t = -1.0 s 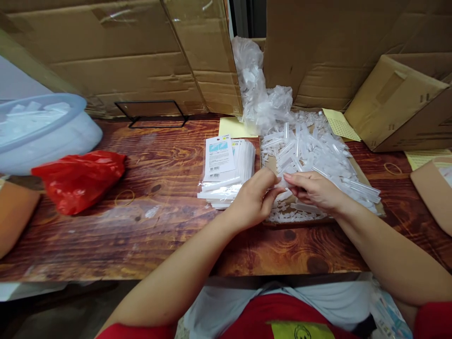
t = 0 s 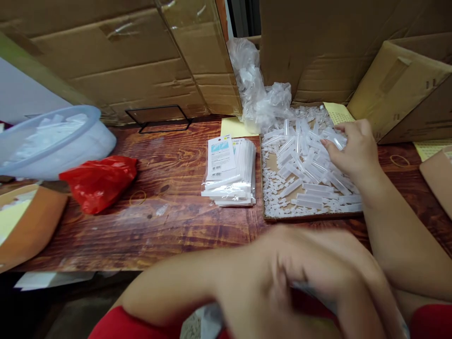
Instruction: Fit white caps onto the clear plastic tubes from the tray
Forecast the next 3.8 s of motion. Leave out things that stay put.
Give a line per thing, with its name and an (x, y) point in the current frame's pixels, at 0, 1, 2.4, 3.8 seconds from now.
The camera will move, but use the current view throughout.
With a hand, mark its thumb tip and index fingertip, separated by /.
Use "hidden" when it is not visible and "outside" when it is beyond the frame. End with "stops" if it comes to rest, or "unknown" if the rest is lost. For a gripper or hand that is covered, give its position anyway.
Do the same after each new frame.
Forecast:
left hand: (365, 280)/(346, 294) (283, 176)/(280, 165) (270, 178)/(270, 176) (271, 179)/(268, 181)
right hand: (323, 143)/(329, 132) (300, 193)/(297, 191) (286, 189)/(282, 192) (291, 171)/(284, 173)

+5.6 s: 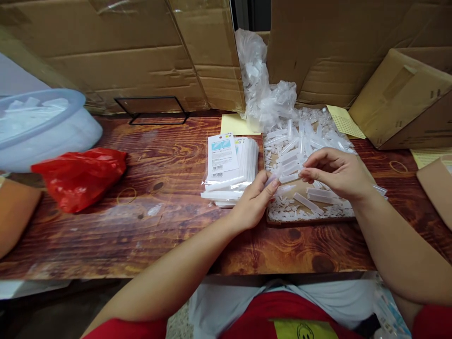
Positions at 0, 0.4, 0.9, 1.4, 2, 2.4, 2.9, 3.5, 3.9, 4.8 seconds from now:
clear plastic tube: (272, 180) (288, 185) (288, 188) (292, 193) (292, 187) (295, 195) (298, 194) (297, 191) (295, 196) hidden
left hand: (280, 181)/(276, 191) (285, 187)/(285, 194) (285, 190)/(280, 200) (285, 198)/(287, 198) (285, 193)/(289, 191) (289, 199)/(293, 195) (290, 198)/(292, 196) (289, 196)/(290, 195) (284, 204)/(291, 199) (287, 202)/(285, 198)
right hand: (299, 175)/(305, 171) (299, 185)/(304, 185) (294, 193)/(306, 191) (271, 150)/(272, 150) (310, 184)/(307, 176) (302, 189)/(305, 201) (303, 195)/(307, 197) (302, 198)/(296, 190) (299, 193)/(309, 209) (304, 139)/(300, 139)

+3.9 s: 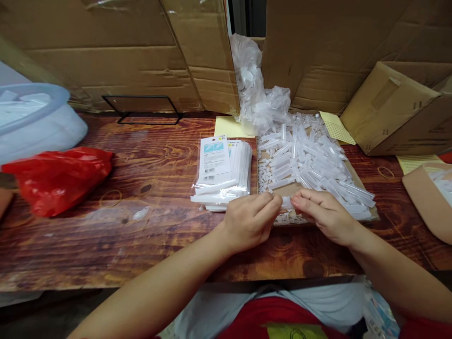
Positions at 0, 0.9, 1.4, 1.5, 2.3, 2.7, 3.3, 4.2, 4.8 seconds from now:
clear plastic tube: hidden (279, 202) (275, 193) (275, 191) (277, 193) (278, 198) (286, 196) (281, 198) (324, 144)
left hand: (275, 209)/(283, 204) (278, 208)/(276, 203) (272, 198)/(276, 195) (271, 196)/(275, 194) (274, 197)/(279, 197) (277, 202)/(281, 201) (277, 203)/(274, 202) (275, 207)/(277, 210) (270, 191)/(270, 185)
right hand: (289, 199)/(300, 215) (296, 145)/(293, 144) (276, 153)/(273, 151) (279, 152)/(278, 148) (287, 194)/(287, 186) (289, 202)/(287, 198) (285, 197)/(290, 200) (282, 197)/(290, 208) (333, 145)/(334, 146)

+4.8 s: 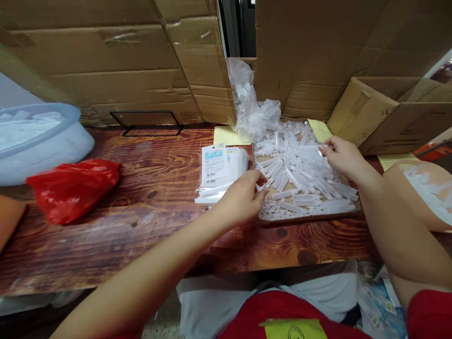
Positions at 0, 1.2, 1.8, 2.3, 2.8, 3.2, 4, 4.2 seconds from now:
clear plastic tube: hidden hidden hidden (271, 197) (269, 196) (267, 194) (257, 197) (255, 194)
left hand: (265, 190)/(265, 185) (289, 207)/(291, 205) (258, 186)/(256, 186) (270, 203)/(270, 201) (270, 201)/(269, 200) (268, 198)/(268, 195) (266, 197)/(261, 200) (266, 196)/(260, 199)
right hand: (318, 149)/(319, 149) (311, 204)/(304, 197) (293, 196)/(289, 194) (304, 139)/(305, 136) (293, 140)/(300, 130) (288, 187)/(292, 185) (280, 197)/(276, 189) (284, 202)/(281, 206)

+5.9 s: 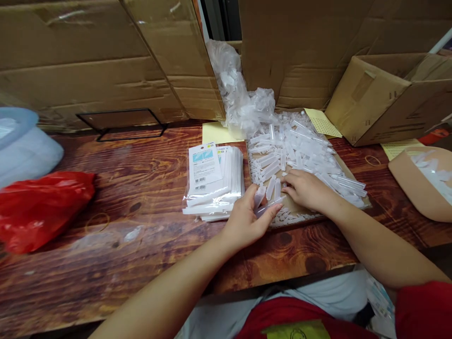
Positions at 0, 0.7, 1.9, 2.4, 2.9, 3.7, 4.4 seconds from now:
clear plastic tube: (273, 204) hidden hidden hidden hidden (275, 200) (281, 199)
left hand: (279, 205)/(263, 208) (275, 198)/(277, 195) (267, 187)/(263, 203) (270, 191)/(264, 199) (274, 199)/(267, 197) (276, 206)/(270, 201) (277, 210)/(273, 206)
right hand: (284, 188)/(280, 186) (283, 181)/(283, 178) (273, 149)/(269, 149) (274, 154)/(268, 150) (277, 147)/(273, 136) (296, 189)/(293, 187) (284, 203)/(281, 198)

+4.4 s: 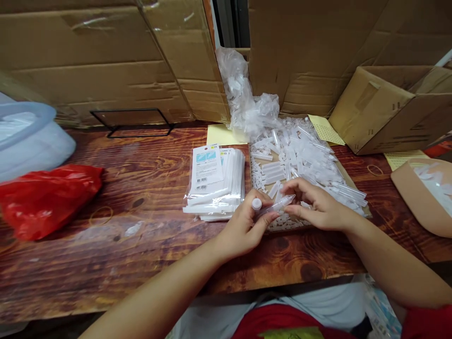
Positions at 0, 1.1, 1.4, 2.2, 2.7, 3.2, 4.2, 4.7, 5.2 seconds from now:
clear plastic tube: (256, 207) (258, 206) (269, 226) hidden hidden hidden hidden hidden hidden
clear plastic tube: (280, 203) (279, 213) (279, 221) hidden hidden hidden hidden hidden hidden
clear plastic tube: hidden hidden hidden hidden hidden (276, 202) (277, 196) (282, 193) hidden
left hand: (275, 214)/(271, 210) (279, 218)/(271, 216) (278, 227)/(273, 226) (266, 208)/(270, 183) (268, 205)/(269, 181) (271, 211)/(279, 192) (267, 206)/(280, 193) (273, 201)/(284, 184) (283, 198)/(274, 189)
right hand: (282, 207)/(280, 202) (283, 215)/(285, 217) (277, 213)/(289, 224) (291, 171)/(293, 167) (294, 190)/(289, 188) (282, 198)/(289, 211) (276, 194)/(282, 212) (281, 187)/(291, 197) (310, 127)/(311, 126)

